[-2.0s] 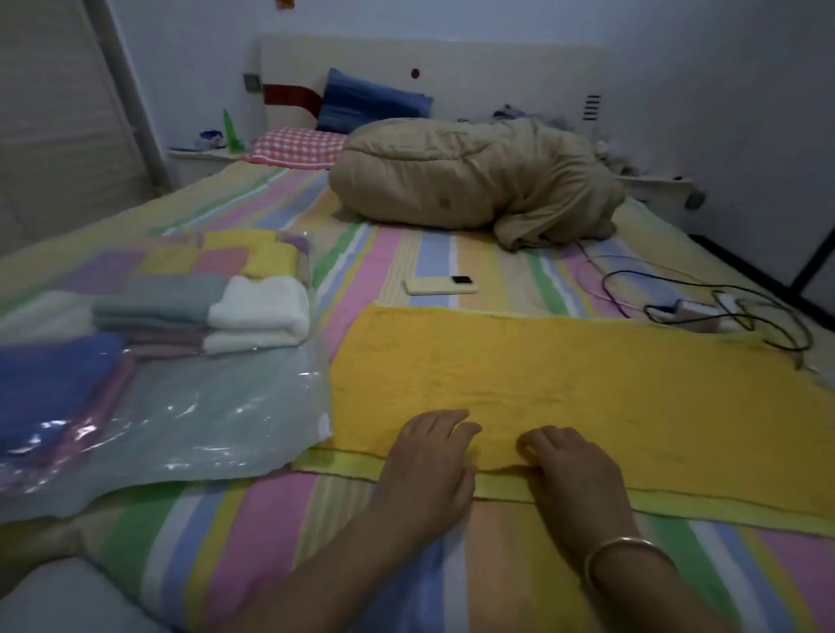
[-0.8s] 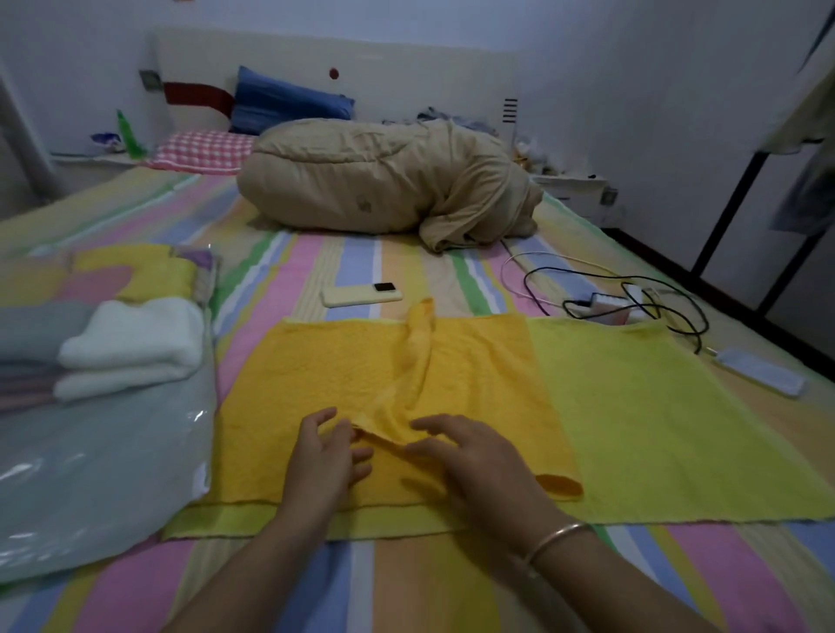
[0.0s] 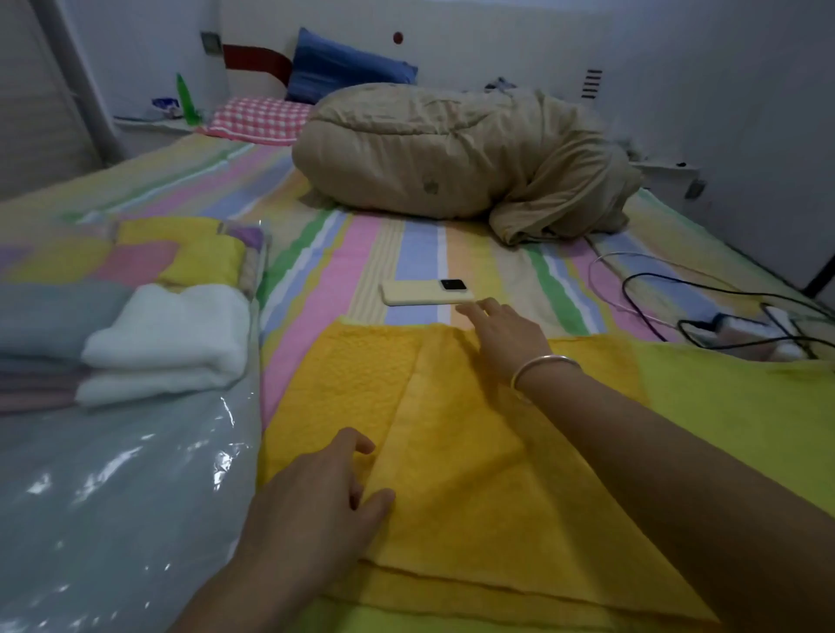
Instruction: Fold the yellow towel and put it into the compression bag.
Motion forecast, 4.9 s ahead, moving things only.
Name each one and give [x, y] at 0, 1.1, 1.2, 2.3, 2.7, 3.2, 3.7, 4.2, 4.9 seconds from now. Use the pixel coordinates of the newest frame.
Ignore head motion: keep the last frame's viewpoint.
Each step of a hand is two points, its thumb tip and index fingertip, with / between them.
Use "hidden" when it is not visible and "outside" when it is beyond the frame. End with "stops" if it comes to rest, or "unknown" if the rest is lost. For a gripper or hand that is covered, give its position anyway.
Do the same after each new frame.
golden-yellow towel: [457, 457] [420, 451] [421, 458] [450, 460] [452, 459] [499, 501] [524, 590] [476, 462] [507, 469]
left hand: [400, 477]/[382, 433] [236, 481]/[282, 443] [237, 484]/[280, 439] [345, 559]/[386, 494] [229, 543]/[272, 482] [231, 490]/[231, 523] [288, 570]/[277, 573] [313, 383]/[308, 383] [502, 428]/[493, 376]
right hand: [487, 330]/[460, 300] [337, 303]/[339, 303] [337, 311]/[340, 306] outside/[577, 523] [633, 625]/[616, 556] outside outside [631, 380]/[635, 384] [634, 456]/[668, 499]

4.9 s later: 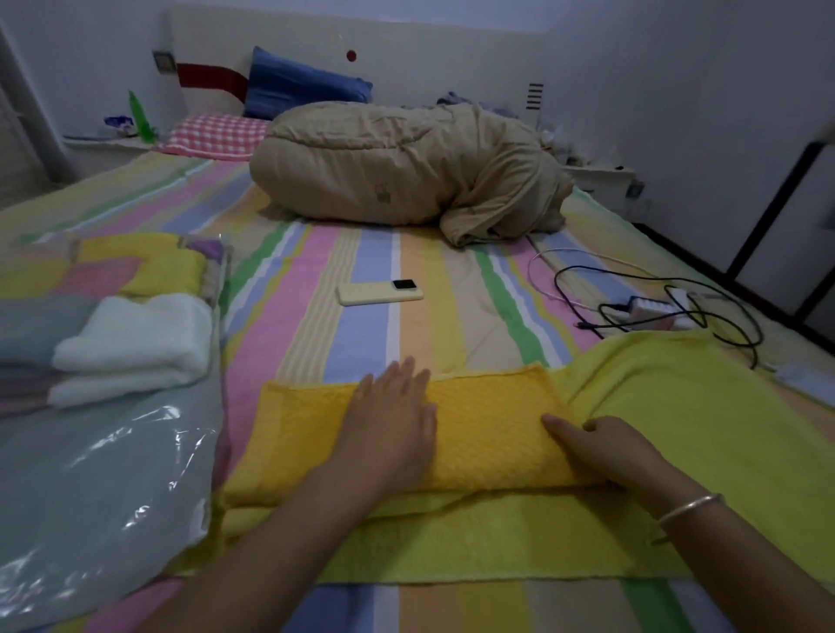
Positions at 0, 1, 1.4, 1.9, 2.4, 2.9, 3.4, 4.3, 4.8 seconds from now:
golden-yellow towel: [444, 433] [355, 414] [325, 432] [387, 422] [333, 409] [359, 415] [356, 421] [366, 409] outside
clear compression bag with towels: [98, 392] [98, 392] [98, 392] [98, 392] [98, 392] [98, 392] outside [2, 402] [7, 388]
left hand: [433, 395]/[427, 355] [291, 422]/[289, 359] [243, 438]/[272, 389] [371, 433]/[367, 405] [131, 489]/[179, 453] outside/[40, 538] outside/[0, 535] outside outside
right hand: [546, 413]/[577, 448] [313, 485]/[286, 446] [360, 413]/[371, 395] [421, 412]/[397, 369] [267, 467]/[348, 434] [344, 441]/[377, 432] [303, 494]/[379, 448] [364, 441]/[394, 431] outside

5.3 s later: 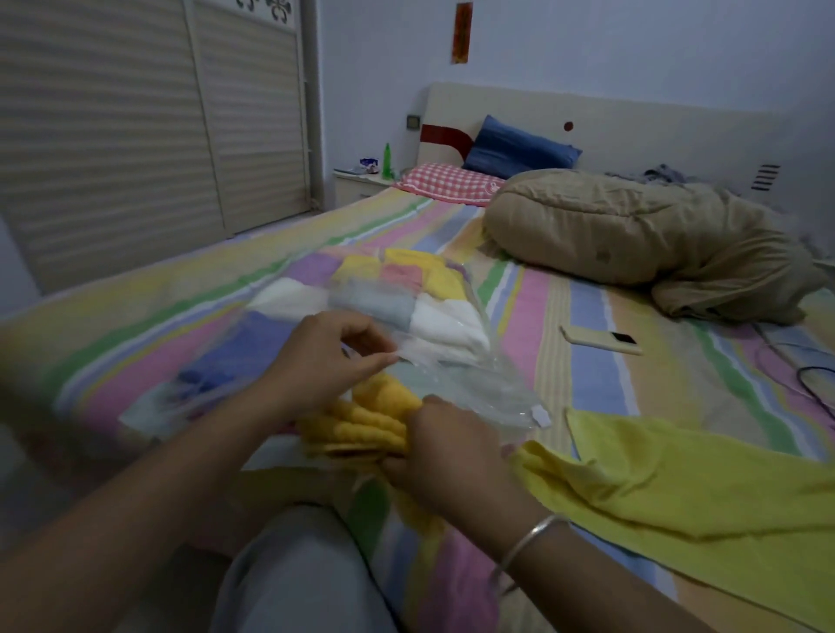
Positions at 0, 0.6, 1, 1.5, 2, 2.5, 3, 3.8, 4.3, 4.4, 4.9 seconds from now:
golden-yellow towel: [372, 424] [386, 380] [392, 383] [406, 389] stops
lemon-yellow towel: [698, 502] [698, 502] [698, 502] [769, 515] [721, 533] [715, 477] [674, 490] [644, 461] [673, 462] [676, 465] [640, 459]
clear compression bag with towels: [359, 339] [333, 337] [343, 341] [436, 349] stops
left hand: [397, 356]/[393, 349] [383, 429]/[377, 435] [411, 449]/[406, 408] [558, 471]/[536, 477] [579, 445]/[539, 437] [537, 420]/[522, 376] outside [597, 531]/[578, 470] [502, 467]/[532, 429] [515, 470]/[539, 438] [581, 499]/[575, 490]
right hand: [383, 441]/[406, 430] [416, 362]/[415, 364] [422, 402]/[431, 379] [602, 436]/[581, 433] [611, 371]/[609, 373] [580, 363]/[582, 334] outside [706, 465]/[693, 429] [614, 497]/[613, 470] [615, 499]/[617, 479] outside

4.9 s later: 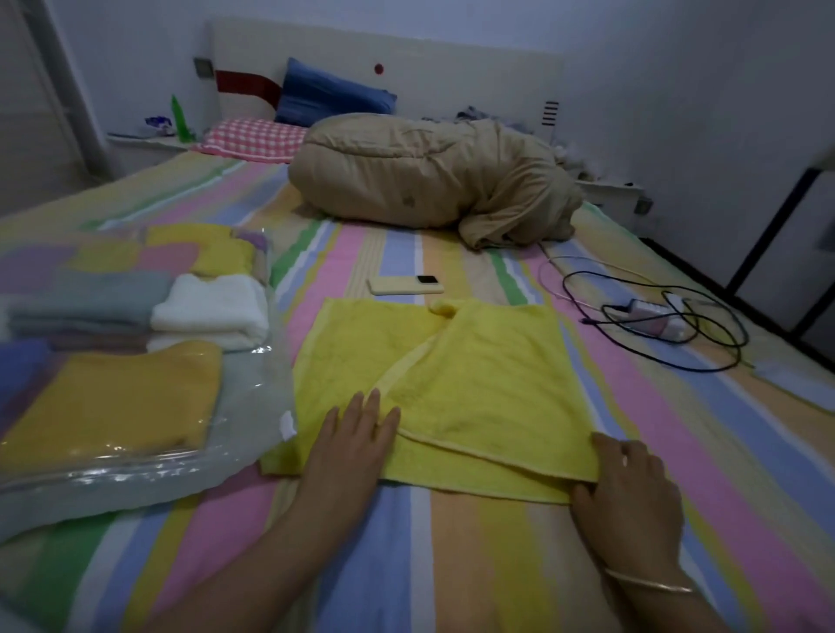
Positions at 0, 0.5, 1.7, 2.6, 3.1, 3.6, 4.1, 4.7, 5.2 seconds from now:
lemon-yellow towel: [444, 392] [484, 420] [477, 440] [485, 436] [443, 436] [444, 436] [446, 432] [432, 437] [434, 432]
left hand: [359, 459]/[367, 447] [415, 522]/[418, 504] [408, 473]/[374, 491] [395, 467]/[369, 495] [335, 490]/[318, 503] [336, 463]/[304, 498] [320, 479]/[282, 514] [292, 483]/[274, 517] [312, 483]/[294, 462]
right hand: [586, 503]/[598, 457] [698, 519]/[700, 484] [453, 360]/[448, 350] [445, 292]/[462, 283] [345, 303]/[361, 291] [349, 331]/[333, 328] [335, 357]/[339, 358] [373, 408]/[368, 372] [580, 496]/[600, 469]

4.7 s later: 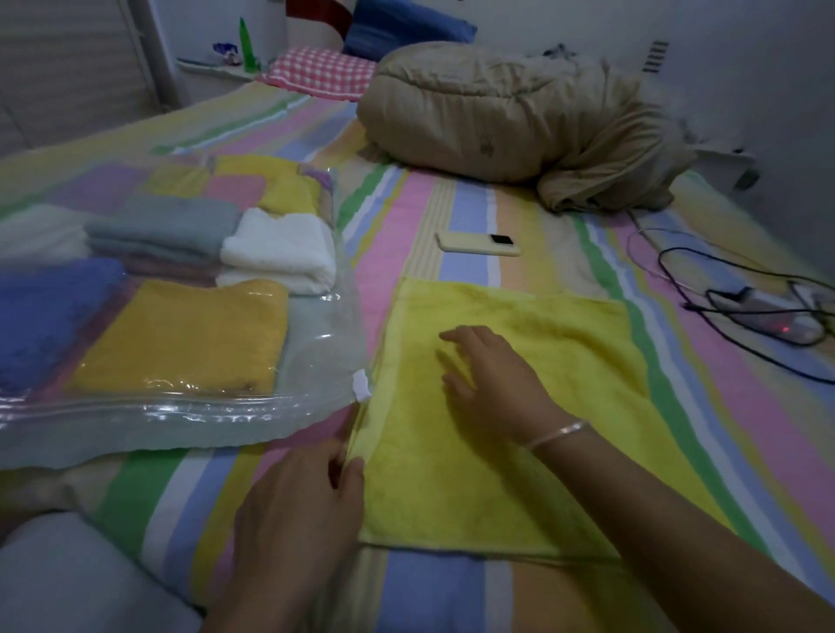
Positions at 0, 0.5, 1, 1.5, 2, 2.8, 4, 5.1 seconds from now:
lemon-yellow towel: [515, 418] [510, 410] [512, 425] [515, 429] [524, 430] [521, 452] [502, 408] [538, 445]
left hand: [361, 445]/[341, 478] [381, 447]/[360, 421] [368, 444]/[344, 416] [347, 444]/[328, 467] [341, 441]/[330, 455] [467, 334]/[465, 333] [415, 292]/[405, 291] [414, 295]/[430, 289]
right hand: [446, 375]/[442, 335] [682, 510]/[707, 482] [728, 500]/[701, 502] [674, 615]/[724, 525] [780, 614]/[782, 539] [670, 375]/[660, 364] [615, 304]/[611, 300] [724, 389]/[724, 385]

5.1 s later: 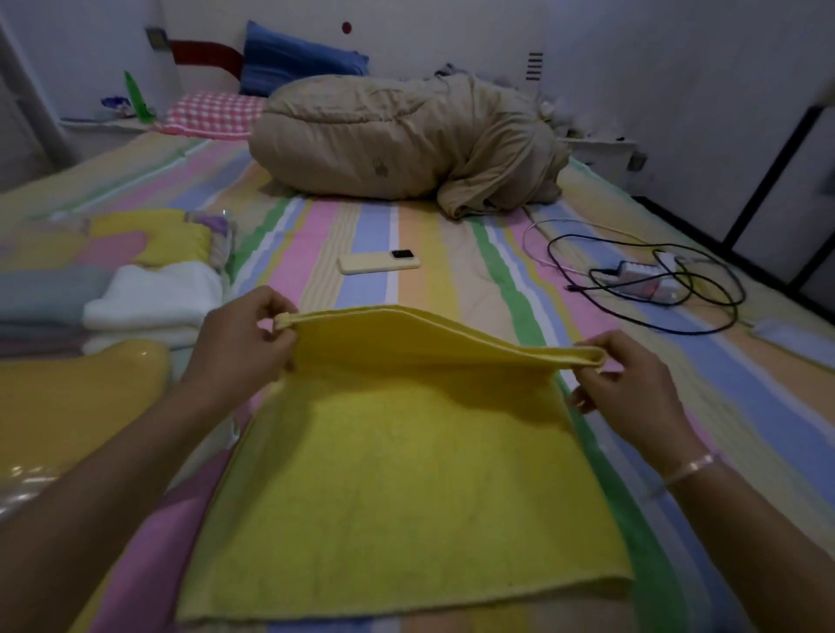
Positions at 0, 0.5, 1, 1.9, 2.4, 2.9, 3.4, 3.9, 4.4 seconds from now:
lemon-yellow towel: [415, 450] [417, 513] [425, 509] [411, 514] [390, 493] [360, 502] [391, 471] [378, 453] [432, 391]
clear compression bag with towels: [98, 339] [98, 339] [98, 339] [98, 339] [98, 339] [98, 339] [98, 339] [64, 343] [96, 340]
left hand: [282, 328]/[294, 320] [191, 585]/[210, 549] [179, 597]/[222, 583] [365, 419]/[391, 415] [344, 491]/[309, 436] [296, 491]/[254, 435] [381, 518]/[399, 453] [157, 481]/[148, 465] [257, 388]/[250, 389]
right hand: [580, 361]/[578, 358] [638, 556]/[627, 550] [634, 491]/[632, 468] [452, 439]/[432, 382] [475, 476]/[445, 452] [387, 494]/[448, 425] [420, 447]/[413, 447] [380, 556]/[388, 513] [454, 470]/[464, 423]

